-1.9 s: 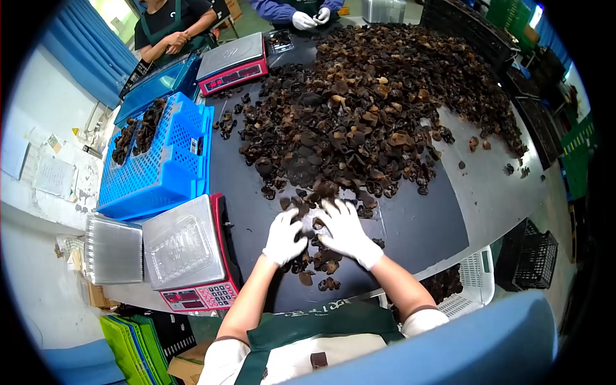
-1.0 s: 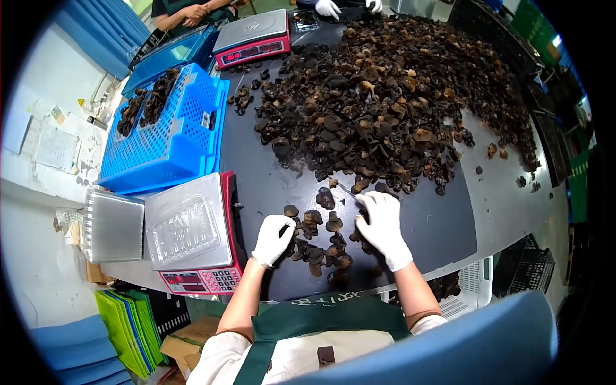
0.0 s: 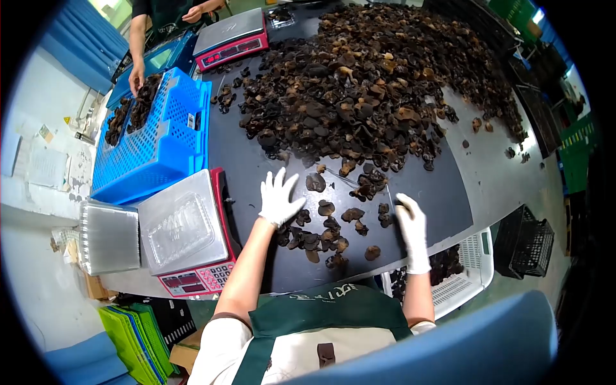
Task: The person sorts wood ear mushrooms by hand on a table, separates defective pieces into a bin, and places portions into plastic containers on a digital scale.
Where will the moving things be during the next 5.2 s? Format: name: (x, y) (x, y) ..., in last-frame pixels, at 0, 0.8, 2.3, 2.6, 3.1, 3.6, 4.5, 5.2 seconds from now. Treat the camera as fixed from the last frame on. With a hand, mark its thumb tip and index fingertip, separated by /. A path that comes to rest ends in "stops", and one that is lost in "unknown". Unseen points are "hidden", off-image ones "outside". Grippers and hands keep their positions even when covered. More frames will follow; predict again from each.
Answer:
portion of wood ear mushrooms: (320, 236) (318, 226) (307, 243) (270, 238) (163, 237) (178, 230) stops
left hand: (303, 202)/(296, 175) (303, 193)/(291, 171) (317, 252)/(300, 225) (269, 237)/(253, 223) (153, 235)/(148, 229) (173, 253)/(157, 244) (316, 193)/(315, 174) (309, 172)/(308, 154)
right hand: (396, 207)/(399, 197) (345, 245)/(343, 237) (312, 264)/(307, 232) (271, 251)/(260, 227) (171, 245)/(157, 229) (211, 215)/(205, 194) (356, 178)/(361, 165) (380, 199)/(386, 197)

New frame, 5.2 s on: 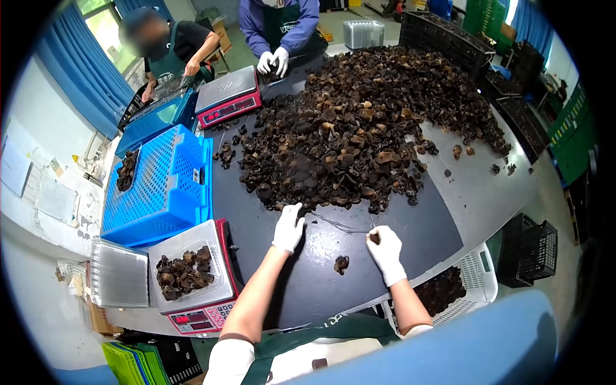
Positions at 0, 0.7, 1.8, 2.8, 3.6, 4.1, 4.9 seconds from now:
left hand: (303, 219)/(300, 204) (235, 285)/(239, 281) (151, 279)/(142, 263) (179, 293)/(165, 265) (168, 294)/(151, 266) (170, 301)/(152, 275) (163, 293)/(162, 284)
right hand: (368, 237)/(373, 234) (314, 233)/(317, 231) (174, 254)/(173, 246) (196, 267)/(192, 262) (185, 279)/(187, 273) (242, 255)/(241, 250) (216, 271)/(216, 257)

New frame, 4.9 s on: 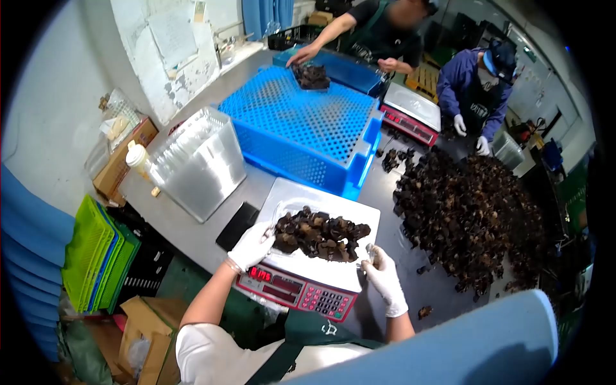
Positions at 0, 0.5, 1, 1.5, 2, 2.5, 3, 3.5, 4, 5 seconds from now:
clear plastic tray: (319, 236) (308, 156) (307, 89) stops
clear plastic tray: hidden hidden hidden hidden (243, 198) (304, 232) stops
portion of wood ear mushrooms: (319, 235) (309, 154) (307, 88) stops
portion of wood ear mushrooms: hidden hidden hidden hidden hidden hidden hidden (450, 286) (442, 297) (428, 307)
left hand: (275, 239)/(276, 228) (262, 166)/(264, 156) (254, 132)/(256, 120) (192, 146)/(191, 149) (273, 227)/(277, 222) (395, 290)/(405, 276) (433, 251)/(434, 233) (443, 267)/(451, 252) (405, 270)/(407, 255) (438, 279)/(438, 276)
right hand: (364, 262)/(367, 248) (356, 164)/(357, 156) (379, 210)/(375, 203) (425, 293)/(423, 287) (421, 310)/(429, 303) (468, 355)/(472, 353) (476, 282)/(485, 274) (465, 282)/(477, 272) (472, 300)/(480, 290) (449, 300)/(451, 295)

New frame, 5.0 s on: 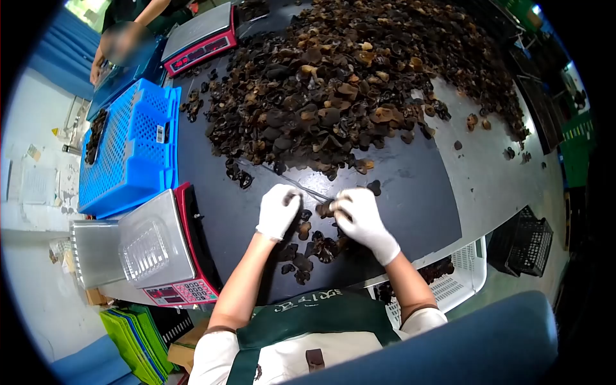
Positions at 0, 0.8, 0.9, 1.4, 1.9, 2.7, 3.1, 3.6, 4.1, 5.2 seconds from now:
portion of wood ear mushrooms: (316, 236) (315, 237) (315, 237) (303, 238) (308, 236) (308, 236) (309, 236) (309, 248) (295, 233) (127, 251)
left hand: (299, 197)/(299, 193) (253, 193)/(253, 186) (256, 197)/(252, 185) (277, 226)/(283, 220) (267, 247)/(264, 240) (307, 266)/(304, 250) (279, 203)/(278, 187) (301, 298)/(284, 264) (300, 252)/(283, 204) (115, 259)/(109, 252)
right hand: (337, 216)/(334, 209) (394, 172)/(390, 168) (459, 206)/(451, 205) (320, 238)/(317, 217) (314, 268)/(308, 266) (378, 256)/(372, 248) (317, 232)/(324, 204) (345, 275)/(350, 235) (303, 252)/(291, 203) (130, 263)/(126, 245)

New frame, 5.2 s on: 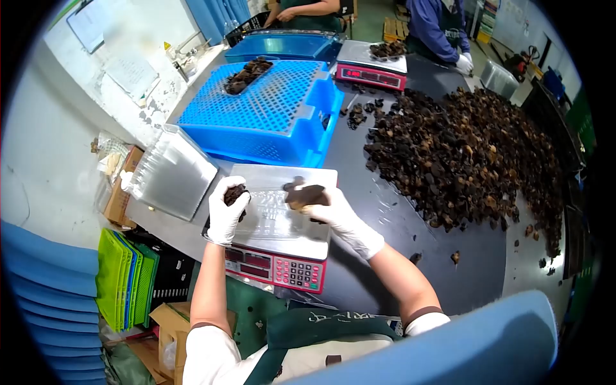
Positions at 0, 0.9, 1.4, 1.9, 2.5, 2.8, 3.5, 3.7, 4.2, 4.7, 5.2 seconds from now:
portion of wood ear mushrooms: (272, 197) (285, 215) (278, 212) stops
small bunch of wood ear mushrooms: hidden hidden hidden hidden (392, 249) (399, 246) (416, 236) (416, 231) (438, 216) (403, 231) (389, 245)
left hand: (247, 196)/(243, 184) (279, 229)/(272, 203) (336, 245)/(332, 217) (418, 215)/(413, 194) (394, 248)/(396, 238) (426, 267)/(426, 251) (416, 228)/(413, 228) (413, 224)/(410, 226) (435, 221)/(436, 215) (400, 231)/(398, 231) (386, 248)/(385, 250)
right hand: (303, 210)/(296, 191) (346, 229)/(347, 210) (445, 260)/(444, 252) (467, 232)/(471, 222) (464, 261)/(465, 248) (436, 261)/(444, 243) (461, 230)/(463, 227) (479, 240)/(479, 240) (470, 253)/(471, 247) (465, 225)/(464, 224) (442, 222)/(443, 220)

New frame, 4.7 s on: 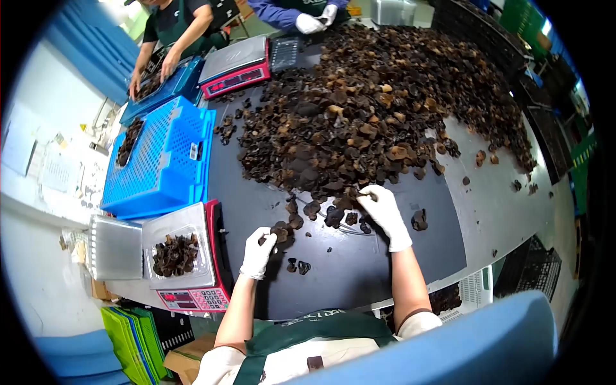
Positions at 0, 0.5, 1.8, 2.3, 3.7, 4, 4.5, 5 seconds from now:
clear plastic tray: (175, 255) (175, 255) (175, 255) (175, 255) (154, 194) (147, 160) (145, 135) (145, 135)
portion of wood ear mushrooms: (175, 255) (175, 255) (175, 255) (179, 251) (154, 190) (147, 158) (145, 134) (145, 134)
small bunch of wood ear mushrooms: (280, 234) (253, 259) hidden hidden hidden hidden hidden hidden
left hand: (276, 236)/(276, 236) (250, 263)/(252, 264) (139, 259)/(136, 242) (171, 269)/(160, 247) (132, 224)/(131, 218) (133, 196)/(131, 190) (99, 248)/(97, 245) (87, 246)/(86, 247)
right hand: (361, 198)/(362, 196) (317, 211)/(319, 207) (172, 248)/(166, 239) (185, 229)/(180, 227) (161, 183)/(165, 173) (160, 193)/(161, 188) (216, 242)/(215, 236) (253, 301)/(253, 293)

